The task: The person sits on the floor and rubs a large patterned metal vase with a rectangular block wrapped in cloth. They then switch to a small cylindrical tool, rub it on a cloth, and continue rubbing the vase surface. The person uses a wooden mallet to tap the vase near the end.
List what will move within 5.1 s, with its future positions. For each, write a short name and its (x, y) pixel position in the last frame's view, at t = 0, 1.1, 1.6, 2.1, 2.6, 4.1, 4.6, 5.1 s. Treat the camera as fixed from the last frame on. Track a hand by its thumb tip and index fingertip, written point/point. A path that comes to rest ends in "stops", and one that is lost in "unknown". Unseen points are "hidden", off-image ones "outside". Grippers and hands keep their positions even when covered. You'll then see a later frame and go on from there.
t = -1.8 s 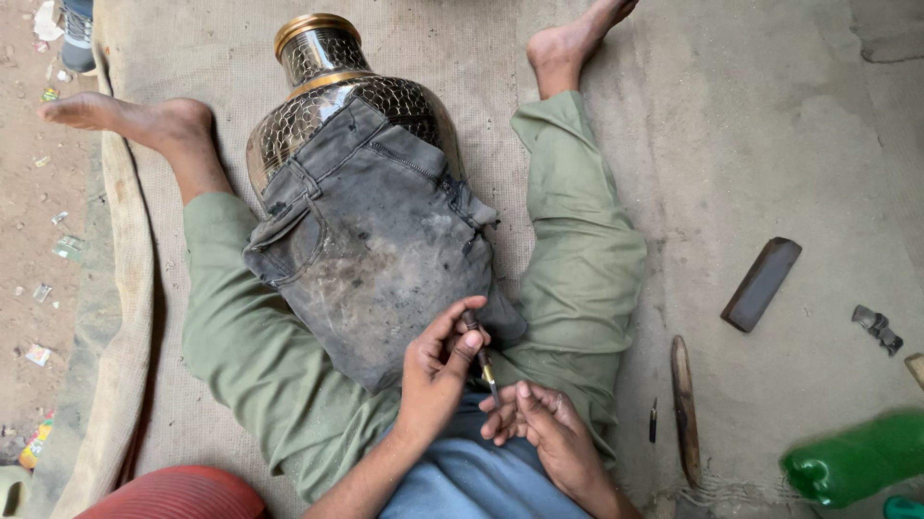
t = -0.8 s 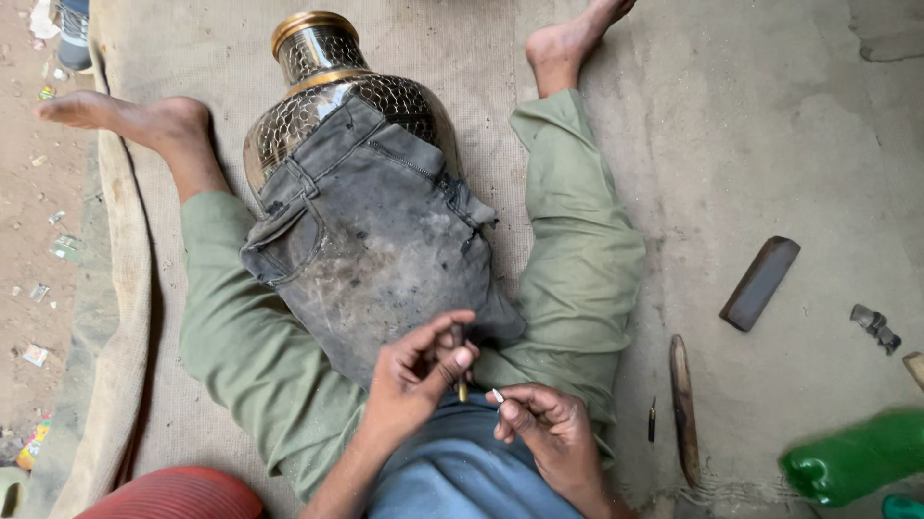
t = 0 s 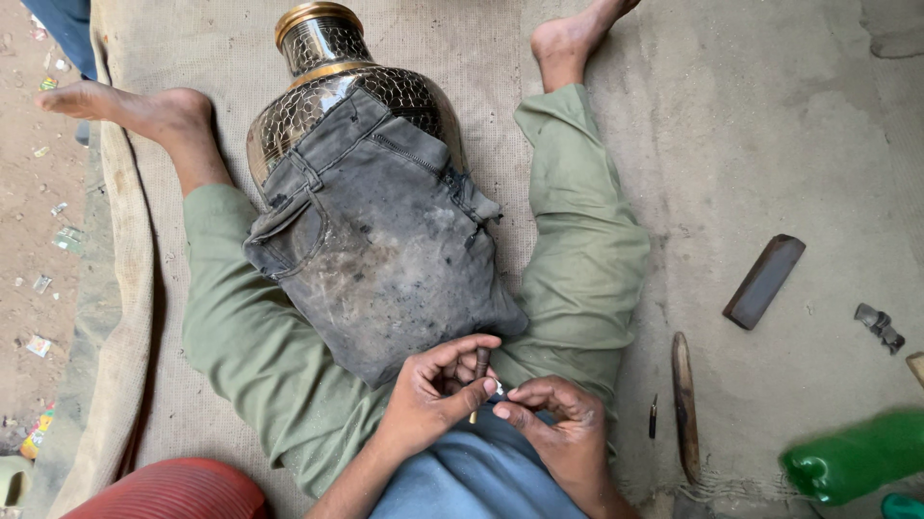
small cylindrical punch tool with brass collar: (479, 378) (520, 335) (508, 328) (511, 339) (500, 328) (506, 330) (503, 333) (505, 346)
small metal punch bit: (498, 394) hidden (530, 365) (533, 378) (520, 376) (516, 376) (514, 380) (513, 389)
left hand: (492, 386)/(496, 344) (521, 330)/(526, 303) (501, 316)/(509, 292) (513, 339)/(502, 286) (501, 326)/(496, 282) (514, 344)/(517, 312) (504, 332)/(501, 289) (507, 343)/(508, 309)
right hand: (504, 408)/(516, 394) (575, 395)/(578, 382) (544, 386)/(549, 371) (532, 391)/(543, 366) (542, 378)/(530, 352) (536, 376)/(546, 345) (521, 385)/(534, 350) (523, 391)/(542, 355)

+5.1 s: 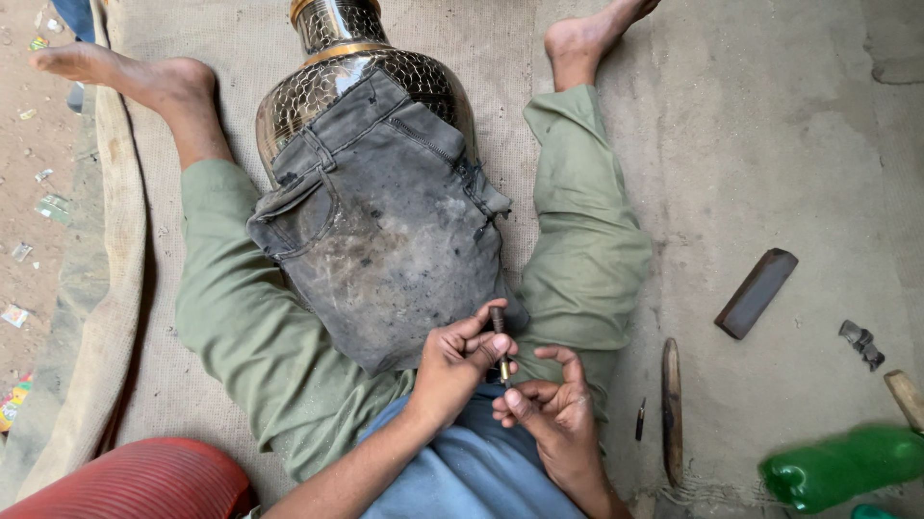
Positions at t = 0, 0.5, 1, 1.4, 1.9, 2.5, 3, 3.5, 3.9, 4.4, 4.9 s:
small cylindrical punch tool with brass collar: (501, 342) (497, 334) (502, 345) (460, 314) (351, 287) (308, 278) (347, 240) (441, 268) (478, 286) (478, 291) (466, 292)
small metal punch bit: (507, 385) (505, 381) (505, 386) (473, 358) (383, 324) hidden hidden hidden hidden hidden hidden
grey denim cloth: (384, 225) (384, 225) (384, 225) (384, 225) (395, 240) (720, 262) (710, 257) stops
wooden stick mallet: (671, 412) (671, 412) (671, 412) (671, 412) (671, 412) (671, 412) (661, 395) (700, 343) (587, 306) (545, 260) (498, 270)
left hand: (504, 339)/(507, 305) (497, 329)/(504, 297) (505, 340)/(511, 323) (448, 309)/(464, 292) (353, 294)/(348, 258) (325, 290)/(309, 253) (367, 259)/(350, 222) (450, 297)/(439, 246) (450, 318)/(477, 270) (448, 321)/(475, 275) (456, 317)/(469, 273)
right hand: (517, 388)/(537, 353) (537, 375)/(517, 368) (510, 393)/(496, 403) (569, 356)/(562, 353) (465, 292)/(487, 265) (715, 319)/(774, 317) (646, 380)/(676, 383) (660, 345)/(676, 336) (558, 356)/(572, 317) (579, 299)/(582, 268) (586, 291)/(579, 265)

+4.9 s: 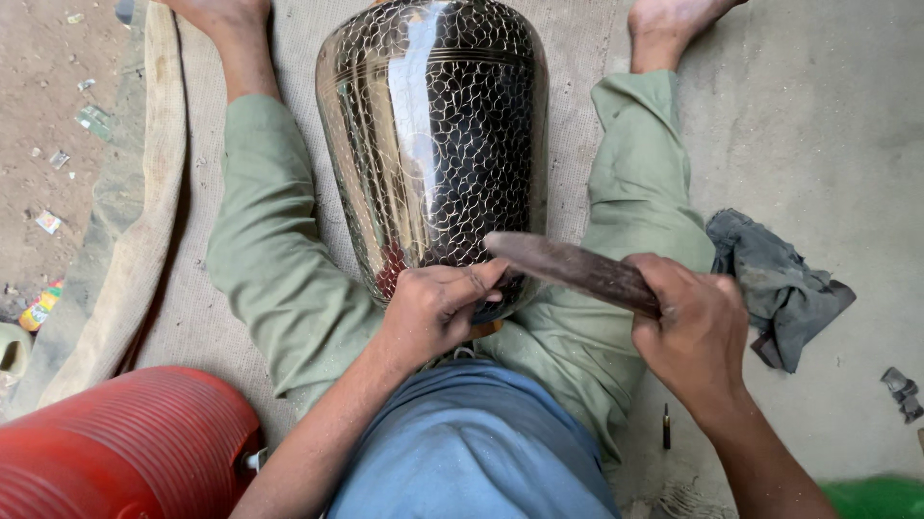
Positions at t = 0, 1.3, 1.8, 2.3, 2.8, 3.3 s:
wooden stick mallet: (585, 272) (588, 235) (522, 262) (549, 222) (457, 251) (411, 246)
left hand: (491, 300)/(514, 258) (484, 296)/(506, 264) (477, 299)/(504, 266) stops
right hand: (631, 295)/(630, 267) (627, 292)/(627, 264) (632, 289)/(626, 259) (630, 286)/(626, 255) (636, 281)/(631, 252) (638, 278)/(632, 238)

